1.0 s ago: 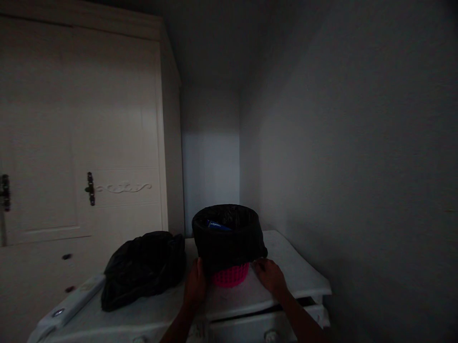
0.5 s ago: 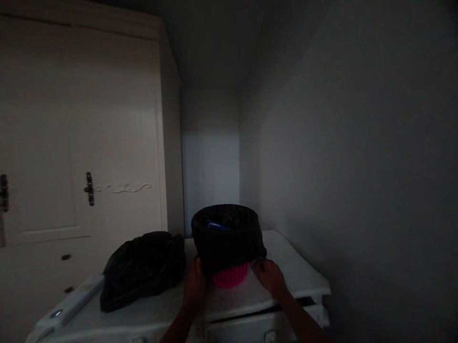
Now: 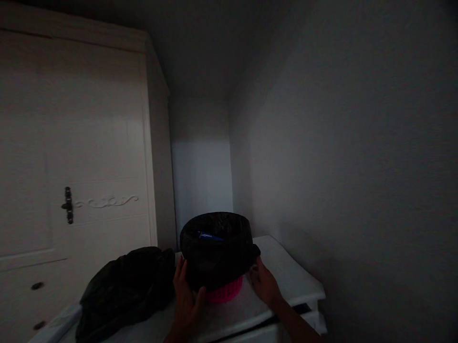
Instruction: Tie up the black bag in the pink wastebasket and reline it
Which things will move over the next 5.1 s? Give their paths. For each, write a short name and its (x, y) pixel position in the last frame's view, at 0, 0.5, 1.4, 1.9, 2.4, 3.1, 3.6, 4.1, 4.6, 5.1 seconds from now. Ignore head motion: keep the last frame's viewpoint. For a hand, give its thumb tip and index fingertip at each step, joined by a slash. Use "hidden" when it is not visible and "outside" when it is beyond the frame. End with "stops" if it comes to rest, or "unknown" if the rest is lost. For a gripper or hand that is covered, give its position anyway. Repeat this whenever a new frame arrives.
black trash bag with rubbish: (218, 252) (215, 236) (217, 232) (216, 229) (217, 224) (224, 227) (222, 227) (219, 228) (219, 226) (224, 228)
left hand: (201, 282)/(184, 261) (198, 256)/(203, 241) (189, 218)/(186, 215) (187, 223)/(182, 213) (197, 199)/(203, 184) (208, 246)/(197, 211) (195, 221)/(192, 212) (194, 211)/(198, 204) (185, 203)/(187, 208) (224, 222)/(213, 208)
right hand: (251, 270)/(251, 256) (249, 240)/(246, 236) (254, 206)/(249, 217) (227, 189)/(218, 184) (232, 200)/(242, 191) (247, 198)/(247, 201) (258, 186)/(256, 182) (234, 208)/(234, 204) (247, 206)/(242, 198) (235, 200)/(232, 205)

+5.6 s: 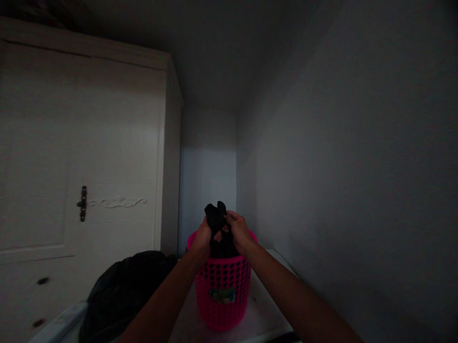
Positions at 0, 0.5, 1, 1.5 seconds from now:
black trash bag with rubbish: (222, 239) (221, 244) (223, 245) (215, 246)
left hand: (218, 210)/(225, 220) (220, 222)/(219, 223) (214, 223)/(219, 220) (213, 215)/(217, 224)
right hand: (222, 216)/(222, 215) (215, 229)/(215, 226) (216, 227)/(218, 230) (218, 236)/(211, 226)

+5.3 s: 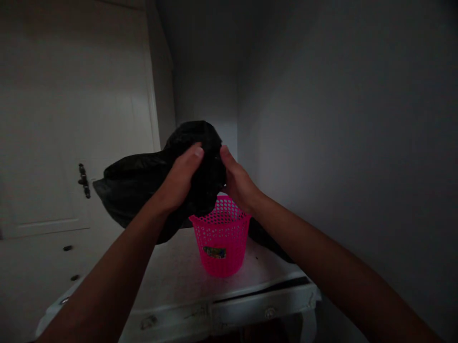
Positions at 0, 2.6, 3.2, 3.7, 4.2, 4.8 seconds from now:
empty black trash bag: (163, 181) (223, 247) (217, 245) (215, 240) stops
left hand: (207, 151)/(220, 156) (199, 237)/(203, 239) (189, 245)/(193, 246) (189, 246)/(195, 248) (194, 246)/(200, 250) (194, 246)/(199, 251)
right hand: (217, 152)/(206, 158) (248, 234)/(244, 234) (248, 240)/(244, 235) (244, 249)/(239, 249) (245, 256)/(236, 253) (244, 256)/(235, 252)

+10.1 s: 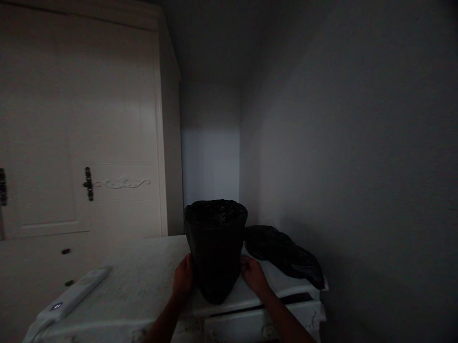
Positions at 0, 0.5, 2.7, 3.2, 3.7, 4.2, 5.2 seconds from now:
black trash bag with rubbish: (285, 254) (285, 254) (285, 254) (285, 254) (285, 254) (285, 254) (272, 250)
empty black trash bag: (216, 250) (216, 250) (212, 206) (211, 205) (208, 205) (196, 205) (128, 271)
left hand: (191, 254)/(198, 260) (191, 254)/(198, 260) (189, 214)/(188, 218) (199, 212)/(198, 220) (201, 218)/(194, 220) (202, 223)/(199, 222) (156, 291)/(147, 279)
right hand: (243, 265)/(234, 264) (243, 267)/(234, 264) (239, 207)/(240, 204) (240, 198)/(240, 198) (229, 191)/(226, 190) (189, 179)/(182, 178) (276, 245)/(265, 234)

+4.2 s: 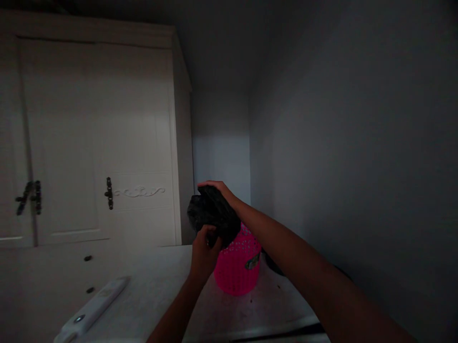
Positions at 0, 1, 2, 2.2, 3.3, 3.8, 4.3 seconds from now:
black trash bag with rubbish: (278, 266) (297, 264) (236, 190) (229, 204) (245, 223) (239, 223) (241, 227)
empty black trash bag: (214, 215) (147, 284) (154, 276) stops
left hand: (221, 235)/(218, 233) (175, 306)/(166, 292) (232, 247)/(235, 242) (232, 245)/(233, 239) (238, 219)/(233, 205) (228, 210)/(231, 207) (222, 216)/(225, 212)
right hand: (206, 188)/(199, 187) (300, 258)/(286, 245) (258, 186)/(261, 175) (250, 194)/(251, 185) (254, 216)/(254, 216) (249, 225)/(248, 223) (263, 219)/(255, 217)

